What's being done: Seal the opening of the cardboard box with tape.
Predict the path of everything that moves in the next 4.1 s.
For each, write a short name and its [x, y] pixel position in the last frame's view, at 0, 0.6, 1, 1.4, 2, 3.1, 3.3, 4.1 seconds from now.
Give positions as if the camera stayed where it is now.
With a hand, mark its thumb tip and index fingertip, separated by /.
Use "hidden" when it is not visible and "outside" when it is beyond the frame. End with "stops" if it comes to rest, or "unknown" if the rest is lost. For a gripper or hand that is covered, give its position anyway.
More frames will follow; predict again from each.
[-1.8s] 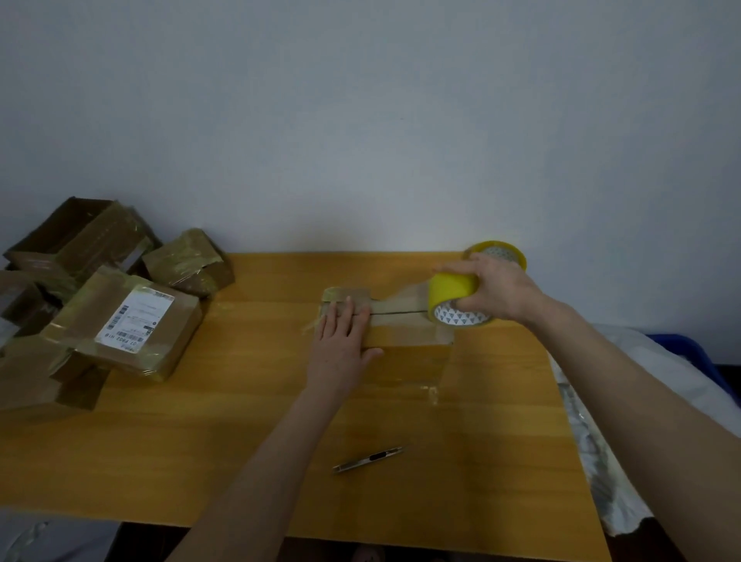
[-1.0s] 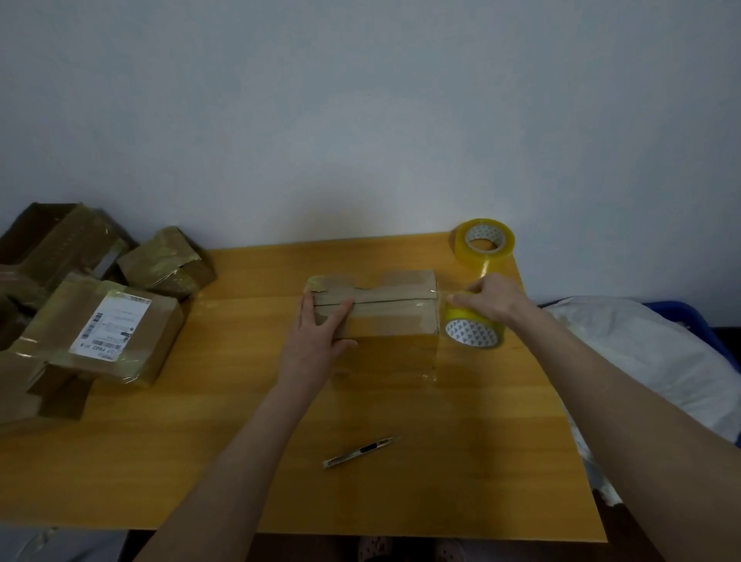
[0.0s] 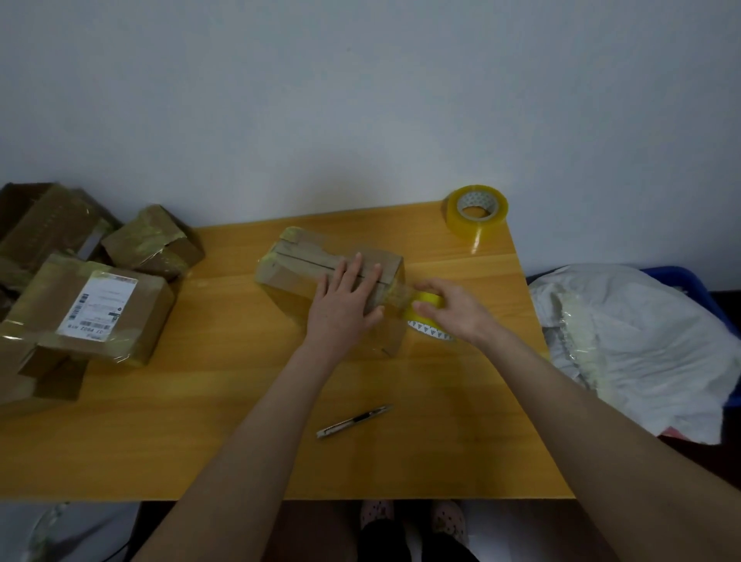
tall narrow cardboard box: [331, 287] [330, 289] [330, 289] [330, 289] [330, 289] [358, 266] [373, 260] [381, 259]
thin roll of yellow packing tape: [430, 316] [425, 333] [424, 336] [427, 338] [444, 349] [423, 279] [434, 290] [437, 305]
slim metal utility knife: [352, 422] [359, 416] [364, 371] [382, 313] [371, 332] [368, 385] stops
left hand: [381, 302]/[376, 257] [361, 415]/[349, 395] [357, 386]/[357, 374] [363, 327]/[377, 294] [355, 343]/[363, 333] [393, 299]/[364, 253] [386, 303]/[377, 251] [393, 264]/[395, 270]
right hand: [412, 303]/[414, 288] [410, 300]/[409, 300] [410, 298]/[410, 300] [411, 296]/[411, 301] [433, 309]/[429, 316] [420, 264]/[422, 257] [432, 271]/[434, 264] [425, 288]/[431, 263]

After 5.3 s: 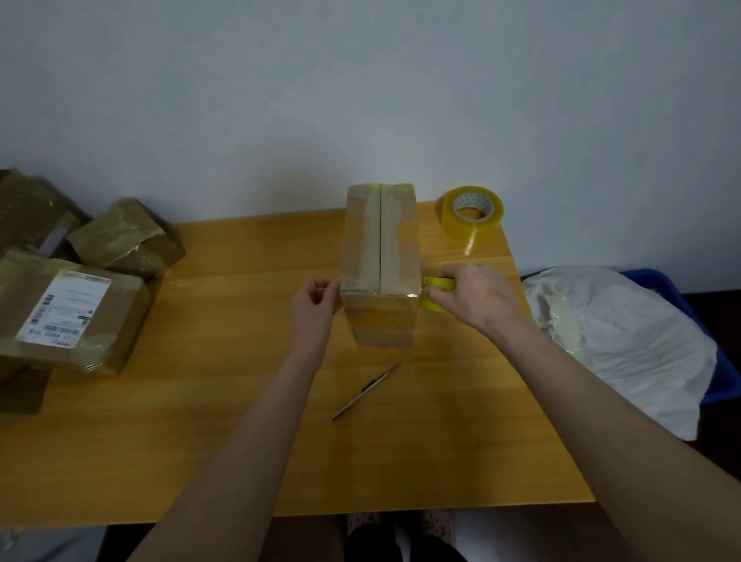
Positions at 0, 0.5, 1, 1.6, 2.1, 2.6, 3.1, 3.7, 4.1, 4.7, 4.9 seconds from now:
tall narrow cardboard box: [382, 261] [362, 254] [377, 257] [355, 248] [343, 242] [351, 241] [351, 241] [351, 241] [351, 241] [356, 240] [362, 240]
thin roll of yellow packing tape: [441, 294] [423, 302] [449, 306] [418, 297] [420, 296] [421, 295] [422, 298] [422, 296] [431, 303] [443, 310] [445, 319]
slim metal utility knife: [366, 392] [366, 392] [366, 392] [366, 392] [366, 392] [369, 380] [378, 294] hidden hidden [340, 377] [340, 377]
left hand: [334, 283]/[338, 286] [389, 312]/[396, 280] [380, 308]/[396, 299] [346, 301]/[360, 284] [337, 293]/[348, 273] [369, 373]/[361, 371] [370, 305]/[373, 296] [365, 298]/[375, 289] [352, 352]/[362, 334] [378, 282]/[397, 259] [374, 291]/[394, 271]
right hand: [425, 281]/[436, 276] [410, 298]/[414, 288] [435, 298]/[436, 280] [401, 289]/[405, 273] [400, 271]/[401, 269] [402, 266]/[402, 268] [403, 267]/[403, 268] [406, 267]/[400, 280] [419, 259]/[414, 261] [426, 269]/[423, 269] [422, 281]/[419, 280]

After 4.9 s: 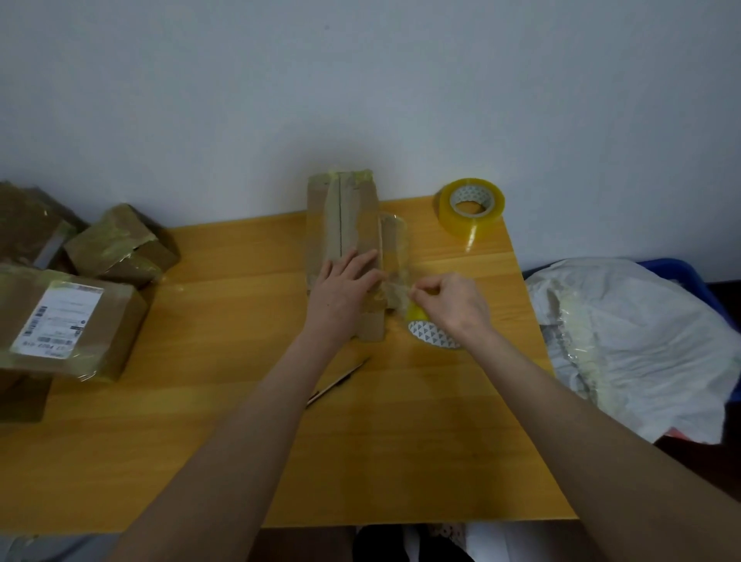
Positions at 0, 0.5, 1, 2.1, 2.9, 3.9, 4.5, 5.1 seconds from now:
tall narrow cardboard box: [346, 243] [340, 238] [340, 238] [331, 230] [335, 225] [329, 250] [347, 252] [348, 252]
thin roll of yellow packing tape: [434, 326] [425, 329] [439, 338] [447, 375] [447, 375] [447, 375] [447, 375] [442, 370]
left hand: [361, 296]/[382, 275] [388, 291]/[388, 270] [423, 305]/[427, 303] [319, 264]/[291, 241] [300, 273]/[293, 243] [263, 245]/[271, 198] [323, 254]/[304, 238] [419, 377]/[399, 336]
right hand: [410, 285]/[408, 283] [428, 295]/[419, 286] [433, 312]/[440, 282] [338, 274]/[361, 240] [359, 274]/[359, 241] [342, 209]/[369, 173] [363, 252]/[380, 248] [427, 383]/[439, 394]

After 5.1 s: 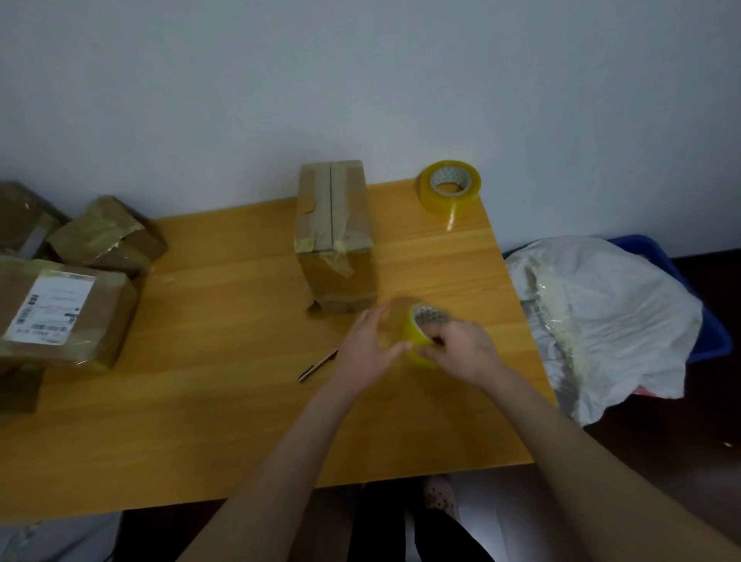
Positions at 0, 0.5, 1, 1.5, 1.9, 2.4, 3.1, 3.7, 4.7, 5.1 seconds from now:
tall narrow cardboard box: [336, 232] [336, 232] [336, 232] [336, 232] [336, 232] [331, 224] [329, 221] [336, 214] stops
thin roll of yellow packing tape: [428, 333] [377, 282] [418, 250] [413, 248] [398, 244] [395, 269] [414, 268] [410, 263] stops
slim metal utility knife: [322, 363] [322, 363] [322, 363] [322, 363] [322, 363] [322, 363] [322, 363] [337, 346] [371, 252] [375, 252]
left hand: [408, 340]/[387, 305] [320, 256]/[326, 264] [228, 237]/[240, 247] [264, 251]/[272, 255] [288, 248]/[274, 246] [342, 252]/[355, 232] [338, 255]/[351, 232] [330, 347]/[323, 341] [366, 258]/[368, 250] [361, 260]/[367, 258]
right hand: [415, 345]/[427, 353] [372, 289]/[383, 294] [389, 240]/[424, 250] [390, 235]/[399, 233] [382, 234]/[393, 238] [386, 257]/[388, 262] [388, 244]/[389, 243] [387, 233]/[388, 236] [392, 230]/[390, 236] [394, 224]/[389, 233]

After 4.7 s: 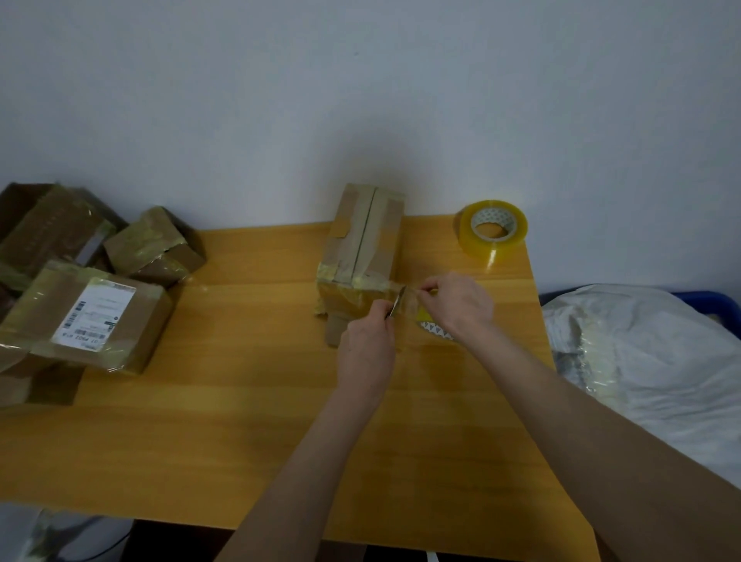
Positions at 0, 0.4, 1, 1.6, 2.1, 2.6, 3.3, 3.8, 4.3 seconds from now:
thin roll of yellow packing tape: [438, 321] [437, 317] [449, 331] [466, 335] [485, 330] [476, 338] [467, 386] stops
slim metal utility knife: [393, 308] [398, 306] [383, 356] [385, 409] stops
left hand: [387, 313]/[391, 303] [383, 313]/[390, 309] [381, 364]/[379, 361] [379, 290]/[391, 273] [475, 291]/[476, 285] [465, 296]/[455, 293] [330, 265]/[328, 243] [333, 290]/[316, 254] [356, 300]/[316, 252]
right hand: [419, 284]/[417, 287] [422, 277]/[416, 284] [426, 291]/[425, 298] [451, 297]/[450, 306] [476, 294]/[476, 294] [469, 311]/[464, 298] [385, 293]/[401, 264] [363, 301]/[377, 266] [354, 302]/[376, 260]

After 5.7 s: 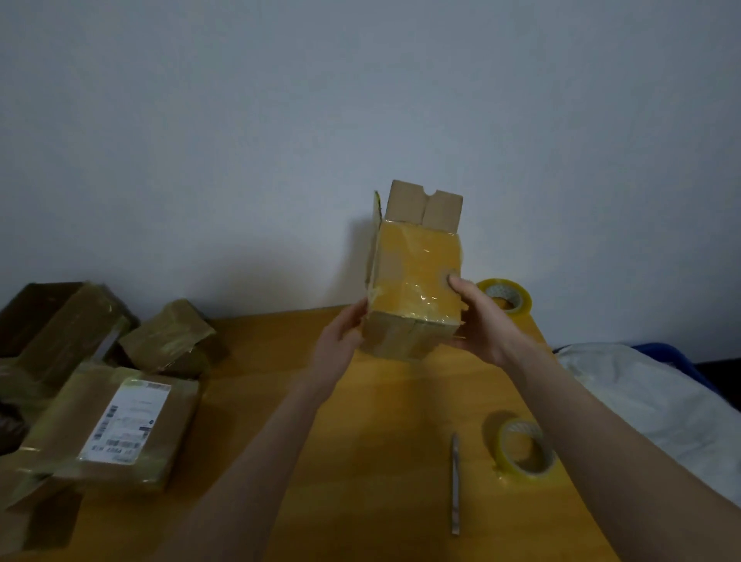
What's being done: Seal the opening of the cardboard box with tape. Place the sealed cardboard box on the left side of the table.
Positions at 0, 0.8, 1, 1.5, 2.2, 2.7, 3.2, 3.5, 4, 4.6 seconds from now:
tall narrow cardboard box: [415, 276] [460, 317] [463, 314] [463, 314] [463, 314] [463, 314] [463, 314] [463, 314] hidden hidden
cardboard box with white shipping label: [106, 426] [106, 426] [106, 426] [106, 426] [189, 422] [309, 324] [403, 324] stops
small taped cardboard box: [171, 340] [171, 340] [171, 340] [171, 340] [171, 340] [171, 340] [171, 340] [171, 340] [175, 344] [193, 338]
left hand: [366, 332]/[372, 305] [450, 360]/[444, 345] [412, 351]/[400, 334] [207, 373]/[176, 357] [108, 370]/[136, 372] [256, 317]/[257, 322] [375, 308]/[372, 308] [302, 324]/[293, 320] [146, 353]/[117, 348] [176, 359]/[172, 340]
right hand: [444, 280]/[432, 291] [536, 338]/[523, 322] [509, 274]/[502, 268] [273, 365]/[272, 349] [146, 415]/[171, 394] [323, 316]/[328, 305] [422, 299]/[418, 270] [342, 302]/[337, 289] [179, 344]/[210, 325] [197, 338]/[237, 324]

